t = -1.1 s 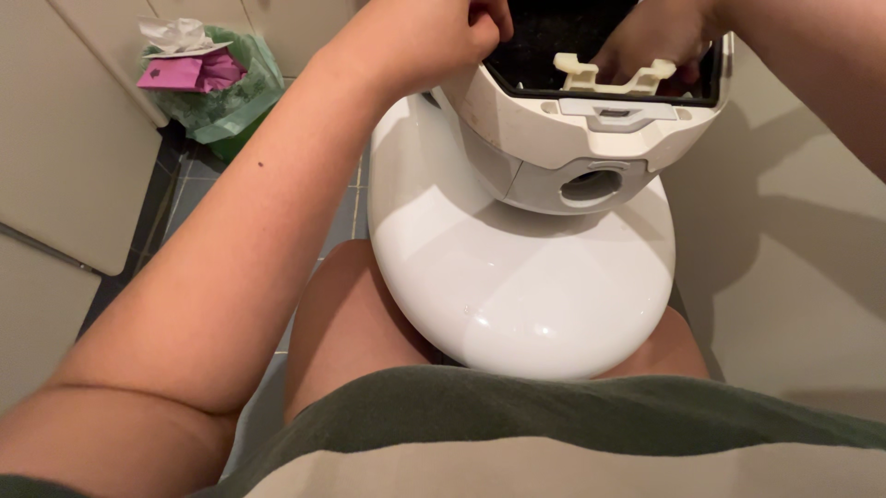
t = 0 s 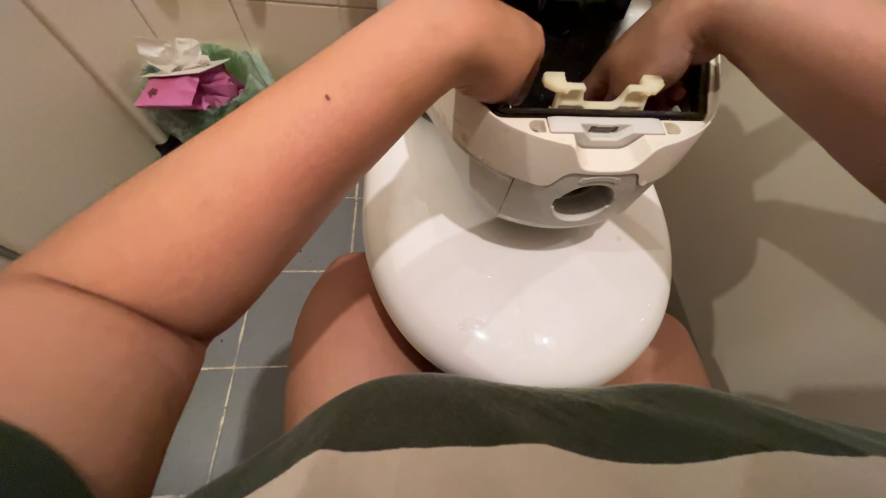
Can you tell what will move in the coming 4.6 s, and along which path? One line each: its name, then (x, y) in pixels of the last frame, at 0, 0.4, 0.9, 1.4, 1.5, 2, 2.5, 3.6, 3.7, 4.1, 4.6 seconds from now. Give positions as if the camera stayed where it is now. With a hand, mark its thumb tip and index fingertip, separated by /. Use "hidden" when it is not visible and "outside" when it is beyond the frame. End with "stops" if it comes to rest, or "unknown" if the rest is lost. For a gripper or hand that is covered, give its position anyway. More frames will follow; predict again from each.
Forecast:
gray and white vacuum dust bag with plastic collar: (627, 28) (625, 28) (623, 24) (624, 14) (624, 15) (612, 49) stops
right hand: (609, 125)/(604, 126) (610, 121)/(600, 124) (604, 127)/(602, 131) (606, 114)/(591, 117) (603, 120)/(591, 122) (630, 79)/(590, 71) (649, 82)/(593, 48) (657, 66)/(610, 58) (659, 72)/(608, 68) (665, 76)/(593, 66) (679, 77)/(595, 74)

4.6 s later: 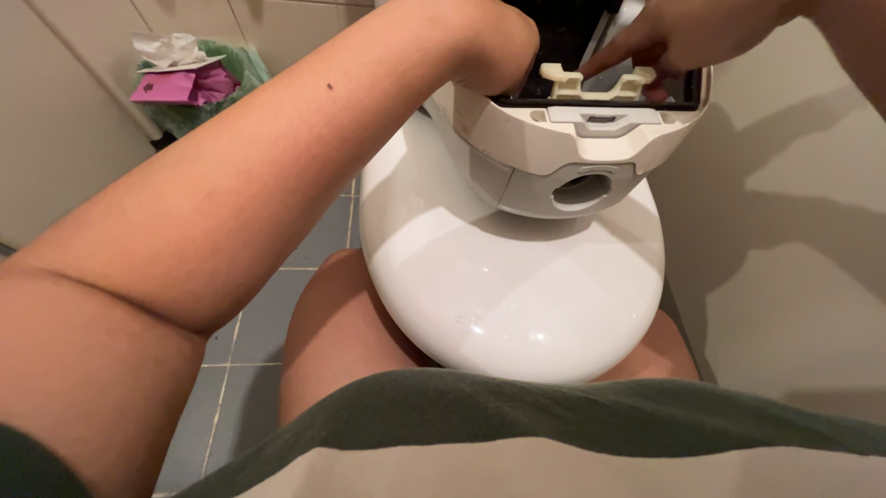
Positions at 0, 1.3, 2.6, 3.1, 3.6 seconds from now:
gray and white vacuum dust bag with plastic collar: (612, 46) (602, 39) (598, 50) (590, 52) (604, 47)
left hand: (489, 80)/(490, 79) (495, 84)/(493, 85) (472, 36)/(518, 48) unknown
right hand: (678, 69)/(594, 67) (626, 89)/(597, 87) (601, 41)/(567, 24) (525, 47)/(487, 35) (610, 30)/(608, 36)

